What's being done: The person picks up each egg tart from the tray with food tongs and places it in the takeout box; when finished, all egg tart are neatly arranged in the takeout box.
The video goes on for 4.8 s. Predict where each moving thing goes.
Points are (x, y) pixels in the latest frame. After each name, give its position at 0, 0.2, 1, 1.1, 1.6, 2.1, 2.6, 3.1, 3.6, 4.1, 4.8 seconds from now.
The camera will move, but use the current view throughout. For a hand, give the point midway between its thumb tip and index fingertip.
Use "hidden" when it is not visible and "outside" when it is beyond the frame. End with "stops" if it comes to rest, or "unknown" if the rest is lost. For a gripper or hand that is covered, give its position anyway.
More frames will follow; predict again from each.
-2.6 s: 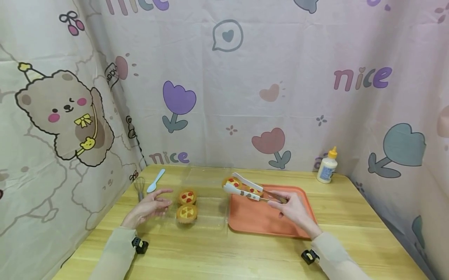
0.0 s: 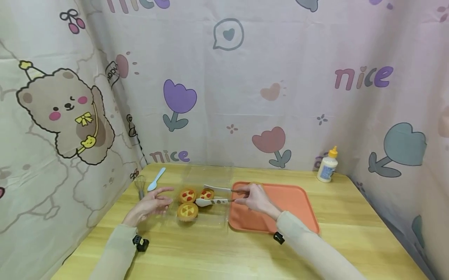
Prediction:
white-tipped food tongs: (226, 196) (226, 196) (229, 194) (231, 195) (229, 194) (230, 195) (235, 191) (243, 192) (254, 189) (263, 189) (276, 190)
right hand: (229, 197) (229, 198) (234, 195) (234, 195) (233, 195) (234, 195) (239, 194) (250, 195) (261, 193) (269, 192) (282, 193)

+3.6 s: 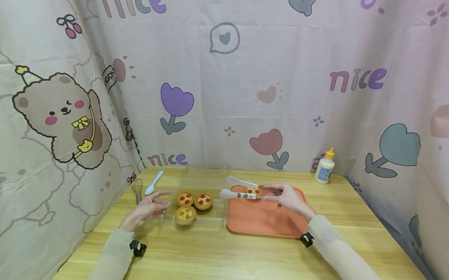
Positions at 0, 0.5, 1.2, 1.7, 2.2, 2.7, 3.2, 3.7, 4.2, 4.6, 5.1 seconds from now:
white-tipped food tongs: (252, 191) (261, 190) (273, 192) (275, 193) (275, 193) (274, 193) (269, 194) (265, 192) (258, 192) (250, 196) (244, 199)
egg tart with red topping: (253, 192) (253, 192) (253, 192) (253, 192) (253, 191) (252, 191) (246, 190) (241, 187) (232, 186) (224, 191) (219, 196)
right hand: (259, 194) (267, 194) (280, 195) (281, 196) (283, 197) (282, 197) (278, 198) (272, 196) (265, 196) (259, 200) (252, 204)

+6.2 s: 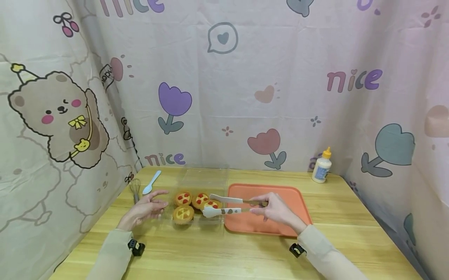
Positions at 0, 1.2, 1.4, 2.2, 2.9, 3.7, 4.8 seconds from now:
white-tipped food tongs: (237, 206) (234, 202) (234, 202) (239, 199) (254, 194) (274, 194) (302, 188)
right hand: (244, 209) (238, 201) (239, 201) (246, 200) (262, 199) (283, 198) (310, 196)

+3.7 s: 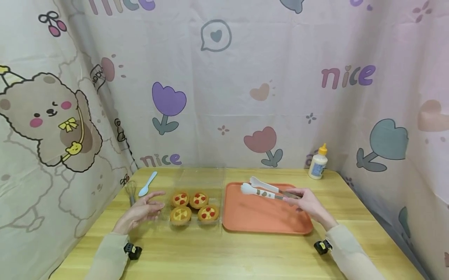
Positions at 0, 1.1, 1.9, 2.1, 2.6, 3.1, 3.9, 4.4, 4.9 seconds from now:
white-tipped food tongs: (272, 192) (299, 185) (312, 189) (314, 190) (313, 194) (315, 195) stops
left hand: (157, 201) (158, 200) (157, 201) (157, 201) (158, 201) (158, 200) (157, 201) (157, 200) (157, 192)
right hand: (281, 196) (307, 193) (317, 198) (318, 200) (318, 204) (321, 210) (323, 214) (313, 201) (278, 200)

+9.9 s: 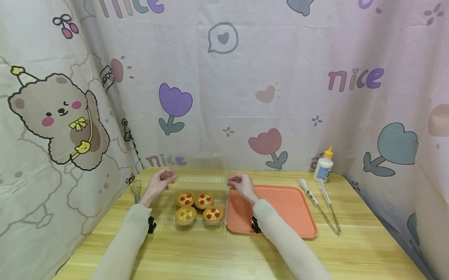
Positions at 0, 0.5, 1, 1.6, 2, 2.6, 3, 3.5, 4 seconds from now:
clear plastic takeout box: (199, 198) (197, 201) (197, 203) (197, 206) stops
left hand: (168, 176) (165, 182) (163, 183) (163, 193) (161, 201) (158, 208) stops
right hand: (224, 183) (225, 183) (223, 186) (223, 194) (223, 201) (222, 212) stops

